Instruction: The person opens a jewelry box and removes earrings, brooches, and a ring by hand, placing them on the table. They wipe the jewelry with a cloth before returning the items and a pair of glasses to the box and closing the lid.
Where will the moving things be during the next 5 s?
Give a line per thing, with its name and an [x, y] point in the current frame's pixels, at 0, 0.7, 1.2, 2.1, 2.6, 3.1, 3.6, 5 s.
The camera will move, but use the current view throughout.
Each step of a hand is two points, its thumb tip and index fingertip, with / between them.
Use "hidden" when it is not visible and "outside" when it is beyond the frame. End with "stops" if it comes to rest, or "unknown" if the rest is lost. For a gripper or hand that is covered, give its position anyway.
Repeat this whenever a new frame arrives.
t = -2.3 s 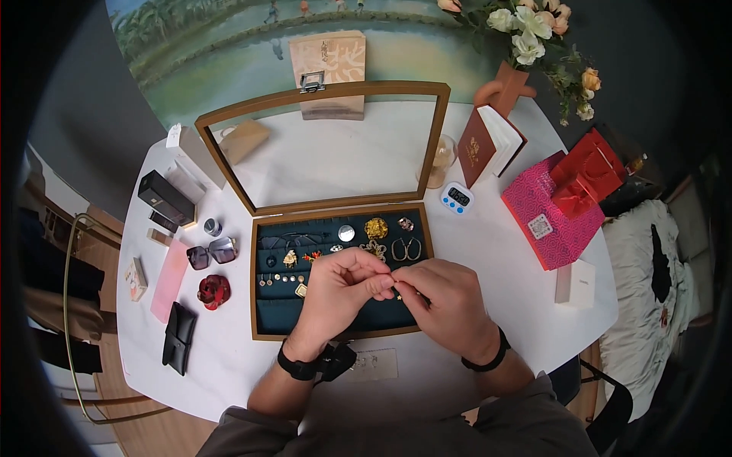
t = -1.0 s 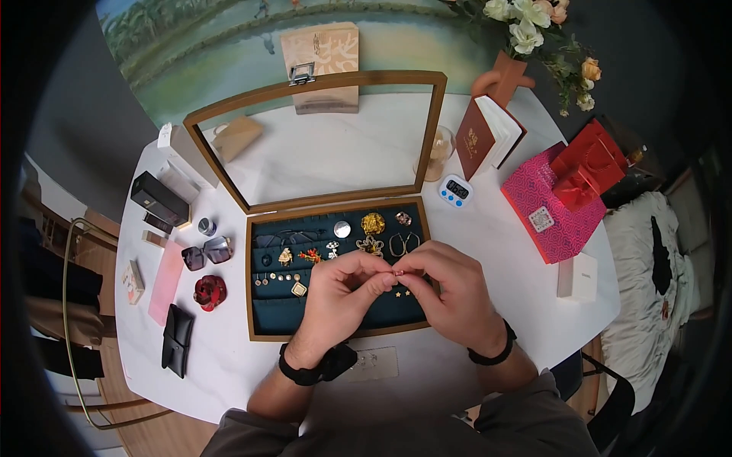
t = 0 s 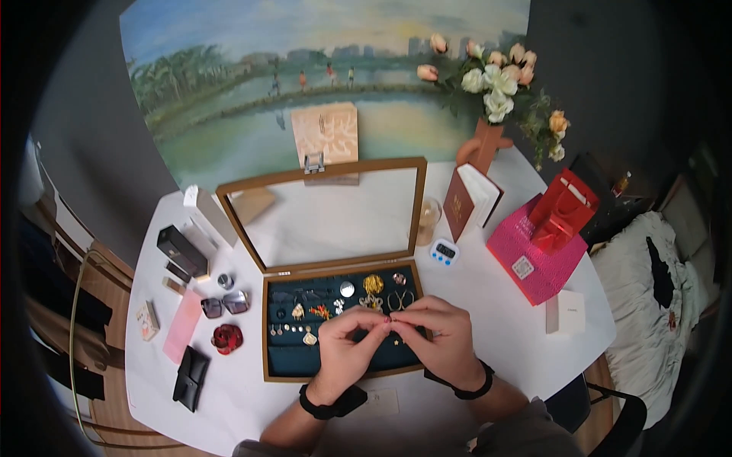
pink heart stud earring: [391, 320] [396, 331] [390, 342] [387, 342] [385, 341] stops
pink heart stud earring: hidden hidden [339, 294] [338, 295] [351, 306] [364, 316] [377, 325] hidden
left hand: [388, 325]/[386, 321] [393, 334]/[391, 334] [335, 299]/[332, 300] [329, 301]/[332, 302] [334, 302]/[335, 302] [351, 315]/[351, 311] [366, 329]/[363, 322] [346, 318]/[345, 304]
right hand: [396, 325]/[395, 315] [402, 335]/[400, 327] [398, 341]/[397, 340] [394, 340]/[392, 339] [397, 344]/[390, 341] [392, 329]/[386, 321] [378, 330]/[384, 326] [386, 345]/[383, 344]

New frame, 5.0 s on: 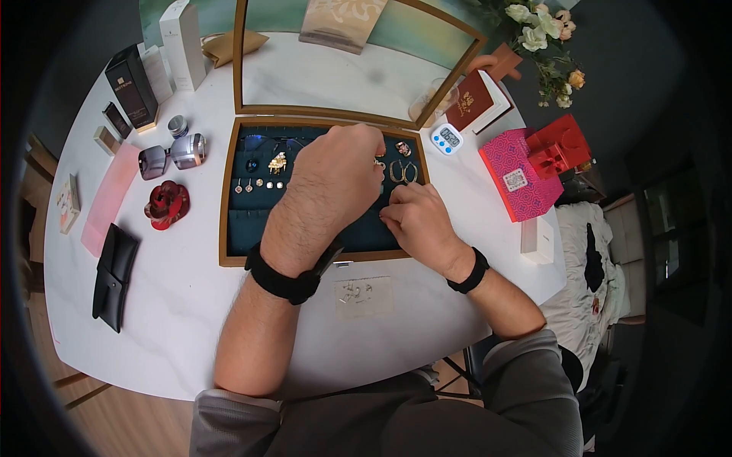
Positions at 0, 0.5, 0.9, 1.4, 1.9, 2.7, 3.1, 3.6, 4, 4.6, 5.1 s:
left hand: [368, 166]/[368, 148] [369, 167]/[370, 150] [369, 167]/[370, 153] [370, 168]/[371, 154] [379, 167]/[379, 155] [361, 296]/[369, 287] [368, 295]/[373, 288] [362, 294]/[368, 289] [370, 290]/[380, 287] [464, 221]/[465, 206] [433, 192]/[434, 187]
right hand: [387, 220]/[385, 219] [401, 219]/[396, 216] [397, 217]/[392, 214] [386, 220]/[384, 217] [459, 181]/[463, 178] [454, 204]/[457, 212] [453, 204]/[454, 212] [451, 203]/[452, 212] [449, 204]/[452, 212] [466, 216]/[477, 190] [441, 196]/[444, 167]

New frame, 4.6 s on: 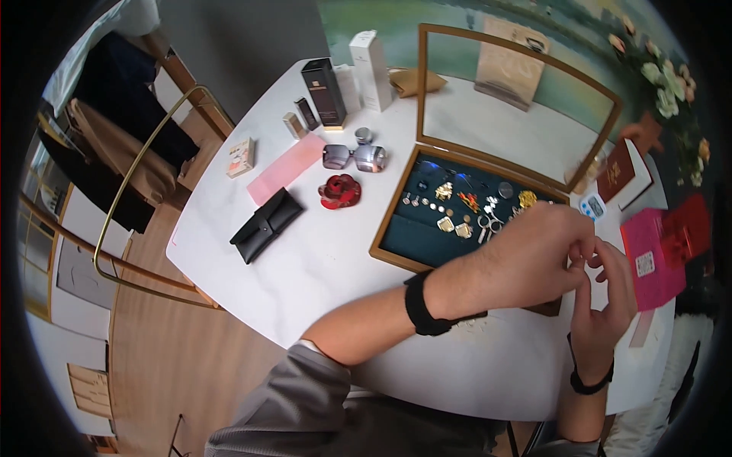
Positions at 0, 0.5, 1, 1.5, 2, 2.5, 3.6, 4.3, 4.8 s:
left hand: [578, 269]/[581, 254] [559, 238]/[561, 234] [550, 240]/[554, 237] [549, 243]/[553, 237] [546, 237]/[557, 235] [547, 228]/[552, 224] [545, 237]/[547, 239] [541, 243]/[540, 247] [548, 244]/[546, 247]
right hand: [583, 270]/[595, 243] [567, 247]/[573, 218] [560, 242]/[562, 218] [559, 242]/[564, 219] [561, 240]/[567, 220] [562, 240]/[566, 223] [561, 243]/[564, 237] [556, 247]/[564, 248] [556, 248]/[566, 247]

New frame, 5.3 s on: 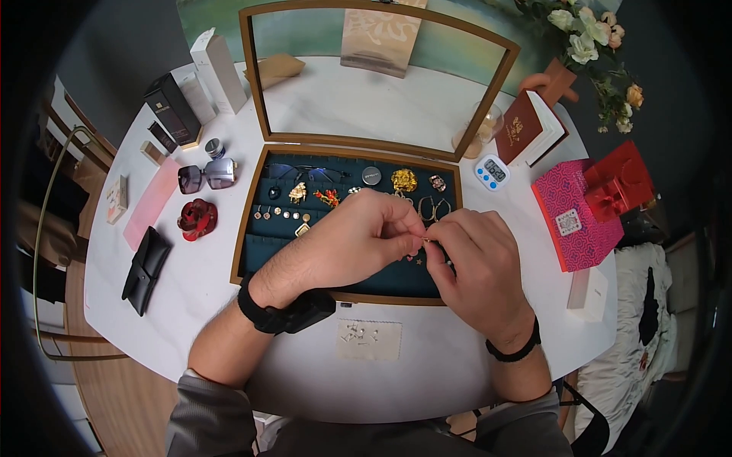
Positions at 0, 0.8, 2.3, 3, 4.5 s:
small silver stud earring: [427, 240] [428, 234] [435, 246] [391, 261] [393, 258]
small silver stud earring: hidden [421, 220] [437, 224] hidden hidden
left hand: [416, 245]/[417, 244] [415, 228]/[416, 225] [425, 236]/[427, 230] [347, 168]/[350, 169] [358, 177]/[359, 176]
right hand: [432, 248]/[441, 243] [435, 243]/[442, 236] [432, 249]/[434, 237] [396, 264]/[395, 261] [409, 248]/[407, 244]

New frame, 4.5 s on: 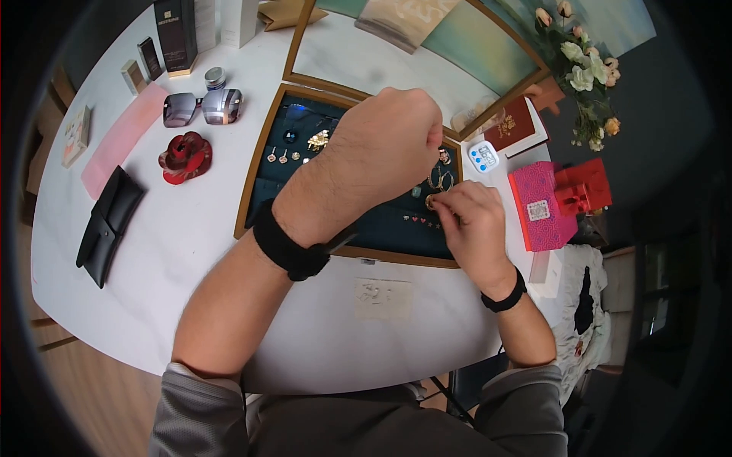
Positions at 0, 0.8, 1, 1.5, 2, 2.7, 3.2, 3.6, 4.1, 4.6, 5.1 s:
small silver stud earring: hidden [469, 203] [474, 205] [483, 205] [410, 218] [400, 216] stops
left hand: [424, 135]/[420, 135] [459, 199]/[461, 196] [461, 209]/[461, 204] [472, 210]/[475, 201] [400, 218]/[406, 214] [389, 218]/[395, 210] [396, 229]/[402, 221] [380, 300]/[389, 292] stops
right hand: [435, 210]/[436, 206] [480, 211]/[489, 210] [486, 213]/[495, 219] [493, 214]/[500, 218] [513, 200]/[517, 208] [516, 200]/[520, 204] [515, 199]/[518, 205] [506, 201]/[509, 203] stops

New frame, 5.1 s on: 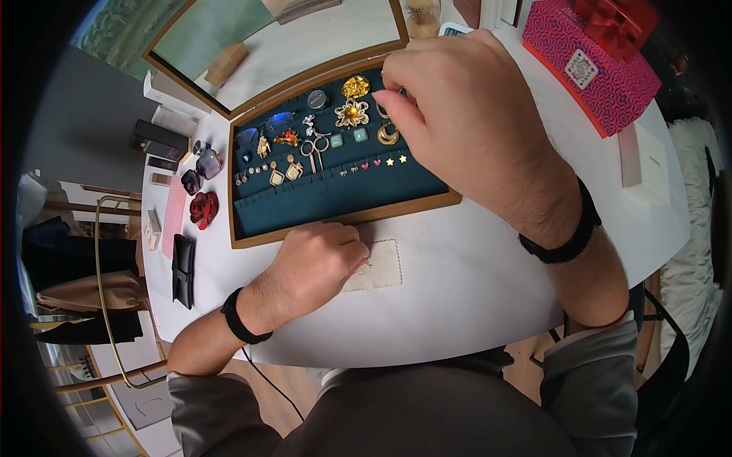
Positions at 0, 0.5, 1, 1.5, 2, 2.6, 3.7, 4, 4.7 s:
small pearl stud earring: hidden hidden [326, 159] [337, 161] [348, 164] [287, 156] [320, 173] [325, 177] [273, 191]
small pearl stud earring: hidden hidden hidden hidden hidden hidden [214, 125] [215, 125] [245, 140]
left hand: [357, 264]/[353, 258] [359, 263]/[356, 258] [320, 160]/[319, 161] [338, 151]/[341, 149] [342, 174]/[342, 166] [275, 168]/[272, 165] [206, 131]/[207, 131] [208, 133]/[208, 132] [235, 147]/[240, 141]
right hand: [390, 90]/[407, 91] [388, 92]/[405, 93] [366, 144]/[368, 134] [357, 156]/[368, 153] [359, 164]/[371, 168] [295, 166]/[288, 162] [346, 178]/[342, 182] [345, 176]/[338, 178] [266, 152]/[251, 140]

